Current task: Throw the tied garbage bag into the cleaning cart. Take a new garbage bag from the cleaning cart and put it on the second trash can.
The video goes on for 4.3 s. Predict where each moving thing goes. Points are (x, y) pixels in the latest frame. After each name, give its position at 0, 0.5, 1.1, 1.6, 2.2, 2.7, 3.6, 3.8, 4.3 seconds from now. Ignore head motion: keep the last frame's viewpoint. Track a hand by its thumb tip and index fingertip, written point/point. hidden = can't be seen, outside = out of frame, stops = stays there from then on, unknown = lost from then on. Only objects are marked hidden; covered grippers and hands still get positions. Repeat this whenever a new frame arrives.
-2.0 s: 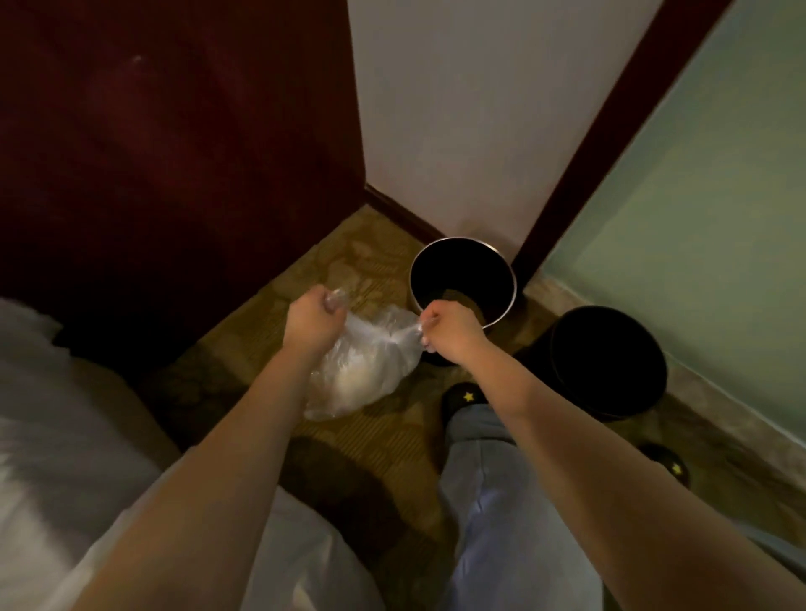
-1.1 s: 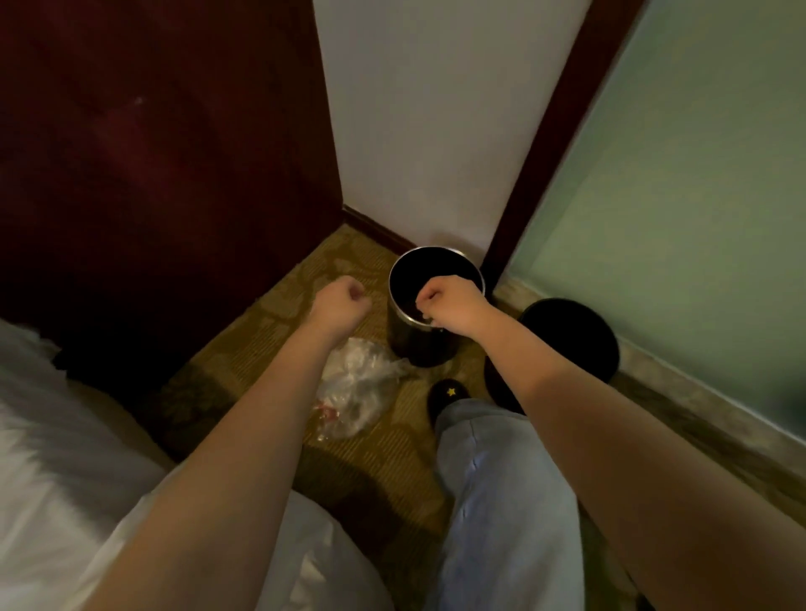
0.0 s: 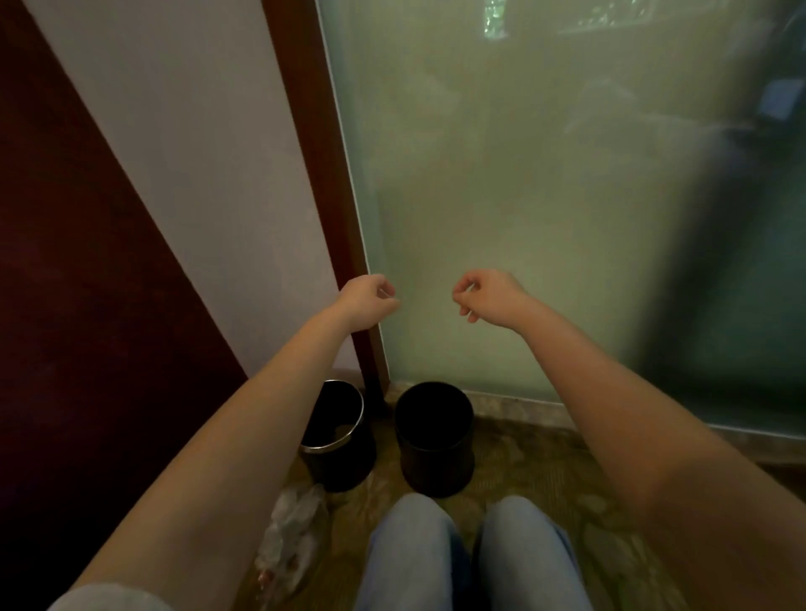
left hand: (398, 298)/(392, 294) (463, 221)/(456, 224) outside unknown
right hand: (457, 296)/(455, 299) (515, 216)/(509, 224) outside unknown

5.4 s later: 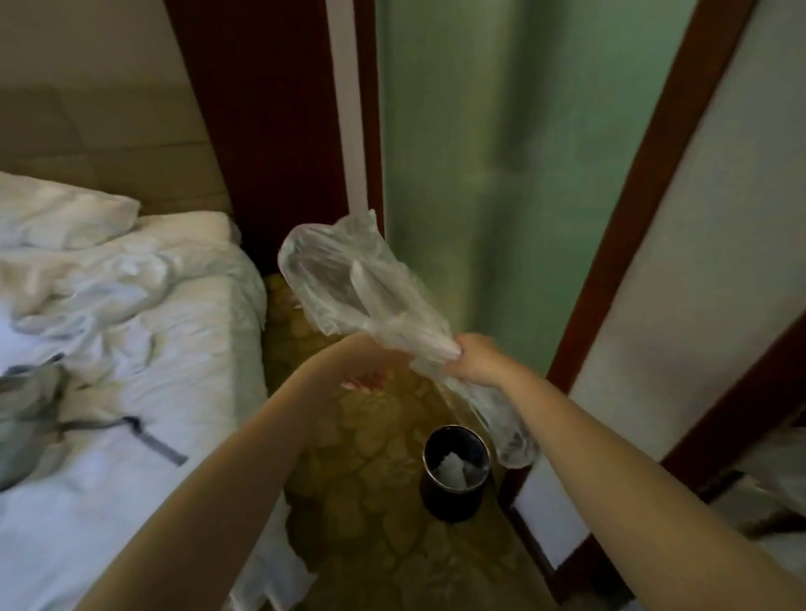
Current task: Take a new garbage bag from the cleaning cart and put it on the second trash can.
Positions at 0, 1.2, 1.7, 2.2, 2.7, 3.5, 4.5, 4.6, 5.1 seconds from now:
new clear plastic bin liner: (388, 309) (267, 200) (310, 182) (342, 182) (361, 240) (363, 269) (362, 277) stops
left hand: (412, 353)/(387, 376) (308, 210)/(308, 206) (313, 183)/(308, 186) (346, 190)/(342, 191) (358, 251)/(359, 251) (359, 276)/(360, 274) (351, 268)/(350, 271) (350, 267)/(350, 269) (359, 272)/(360, 272)
right hand: (437, 367)/(441, 361) (326, 208)/(325, 207) (331, 170)/(339, 164) (343, 206)/(344, 206) (372, 262)/(372, 260) (366, 284)/(371, 281) (383, 283)/(383, 284) (383, 281)/(391, 278) (373, 280)/(374, 270)

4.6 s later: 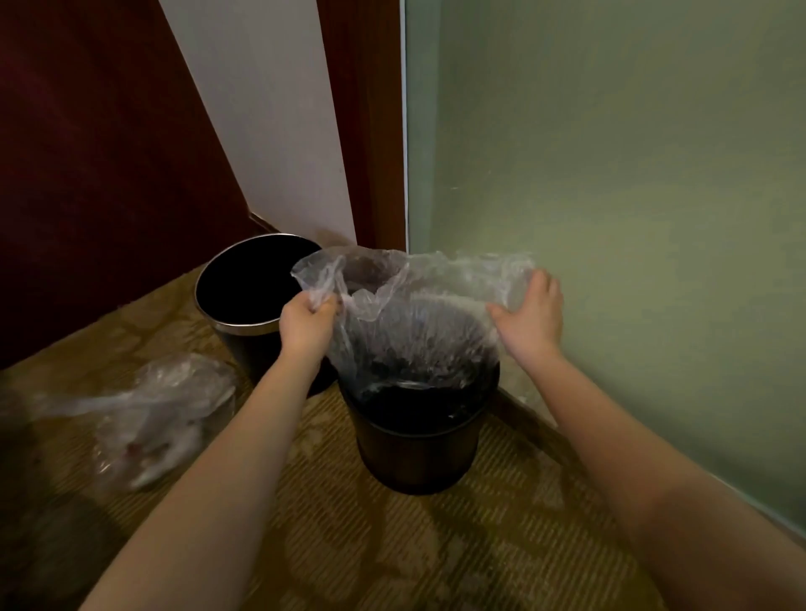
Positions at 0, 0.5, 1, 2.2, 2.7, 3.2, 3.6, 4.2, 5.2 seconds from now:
new clear plastic bin liner: (412, 320) (419, 333) (424, 314) (414, 335) (414, 338) (430, 339) (427, 376) (424, 382) (408, 351)
left hand: (334, 292)/(339, 299) (408, 309)/(413, 308) (393, 262)/(401, 324) (378, 346)/(370, 335) (355, 353)/(343, 364) (398, 389)/(389, 392) (359, 451)/(364, 446) (431, 440)/(415, 413) (379, 343)/(371, 307)
right hand: (492, 305)/(517, 285) (453, 317)/(432, 272) (451, 286)/(458, 292) (463, 372)/(459, 364) (456, 329)/(465, 332) (450, 379)/(458, 376) (474, 480)/(466, 477) (455, 435)/(458, 417) (420, 327)/(413, 272)

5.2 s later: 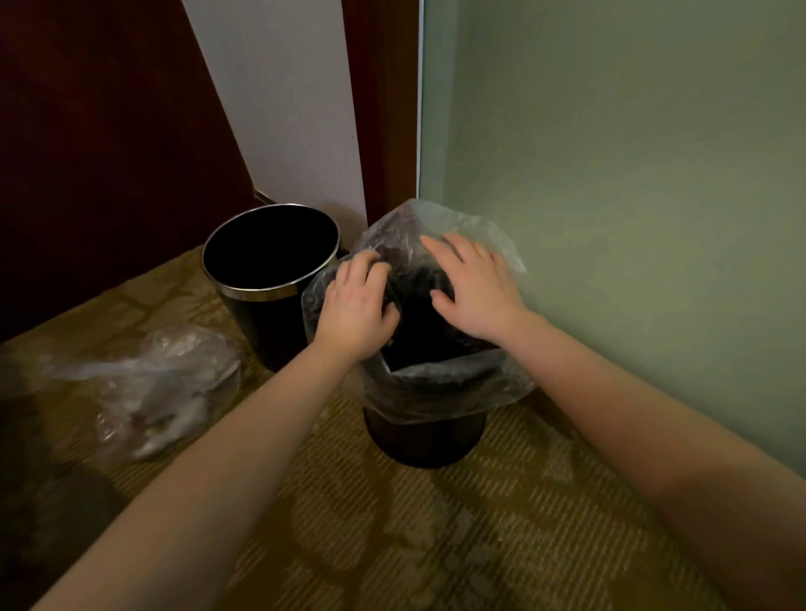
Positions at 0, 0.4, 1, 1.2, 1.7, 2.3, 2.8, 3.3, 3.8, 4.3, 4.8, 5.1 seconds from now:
new clear plastic bin liner: (422, 315) (427, 323) (433, 338) (433, 347) (430, 344) (429, 346) (430, 344) (431, 343) (435, 339) (438, 339) (435, 347) (438, 349)
left hand: (392, 306)/(384, 270) (402, 287)/(376, 258) (378, 323)/(355, 314) (377, 322)/(345, 305) (401, 450)/(397, 411) (392, 459)/(399, 450) (439, 404)/(409, 388) (363, 313)/(341, 329) (388, 320)/(364, 332) (417, 308)/(412, 274) (445, 288)/(430, 267) (416, 293)/(389, 273)
right hand: (435, 290)/(428, 233) (430, 282)/(441, 245) (470, 313)/(488, 302) (479, 304)/(500, 282) (449, 433)/(462, 395) (459, 430)/(459, 417) (454, 393)/(471, 392) (416, 391)/(421, 356) (425, 410)/(434, 393) (482, 317)/(491, 285) (471, 321)/(486, 294) (474, 322)/(490, 309)

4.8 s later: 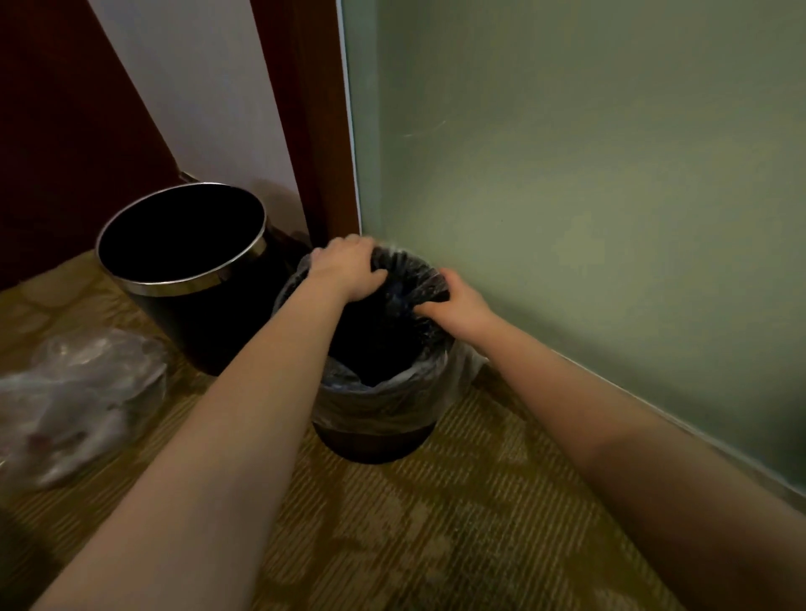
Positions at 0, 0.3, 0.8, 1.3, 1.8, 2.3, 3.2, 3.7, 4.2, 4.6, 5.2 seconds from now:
new clear plastic bin liner: (380, 335) (383, 337) (372, 323) (364, 330) (367, 334) (366, 330) (373, 334) (374, 362) stops
black trash can shell with silver rim: (193, 268) (193, 268) (193, 268) (193, 268) (193, 268) (193, 268) (193, 268) (193, 268) (194, 266) (183, 268) (62, 100)
left hand: (386, 270)/(370, 247) (354, 277)/(323, 256) (483, 328)/(451, 348) (409, 405)/(405, 398) (341, 405)/(332, 384) (363, 361)/(339, 354) (322, 286)/(326, 285) (223, 242)/(206, 227) (138, 258)/(104, 237) (128, 283)/(78, 251) outside
right hand: (414, 305)/(431, 274) (418, 305)/(436, 290) (431, 269)/(445, 293) (411, 296)/(422, 296) (367, 380)/(381, 357) (377, 349)/(388, 345) (332, 381)/(347, 395) (256, 253)/(268, 248) (236, 240)/(267, 206) (246, 262)/(266, 210) (220, 102)/(252, 26)

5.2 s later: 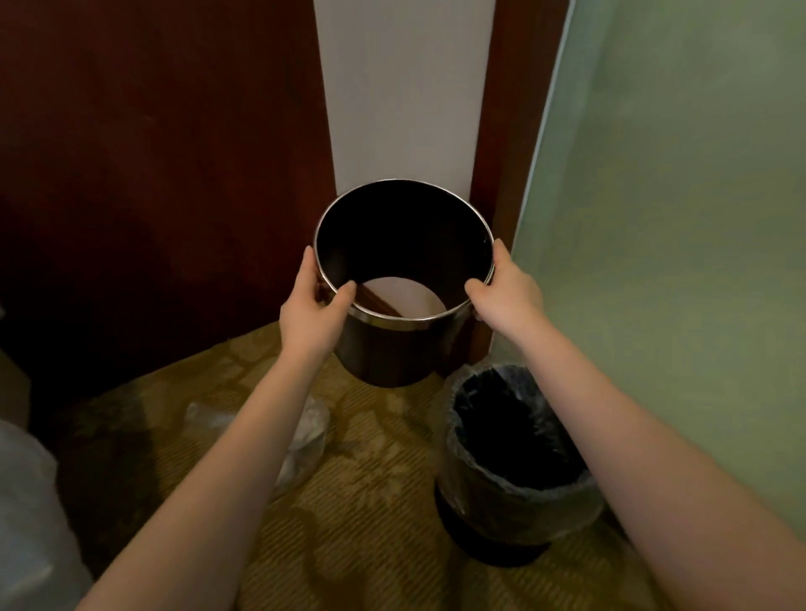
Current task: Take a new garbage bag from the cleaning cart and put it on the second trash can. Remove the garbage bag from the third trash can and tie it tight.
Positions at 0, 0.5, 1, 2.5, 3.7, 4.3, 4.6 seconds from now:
tied clear garbage bag with trash: (292, 441) (292, 441) (292, 441) (292, 441) (292, 441) (265, 440) (268, 441)
black trash can shell with silver rim: (402, 277) (536, 338) (541, 362) (506, 453) (540, 444) stops
left hand: (350, 280)/(305, 243) (488, 284)/(475, 247) (499, 303)/(478, 272) (476, 432)/(450, 415) (281, 423)/(277, 426) (244, 415)/(236, 398) (250, 434)/(241, 406)
right hand: (474, 279)/(495, 237) (671, 293)/(661, 298) (683, 312)/(677, 318) (551, 445)/(561, 436) (328, 413)/(329, 414) (296, 413)/(294, 398) (281, 437)/(288, 404)

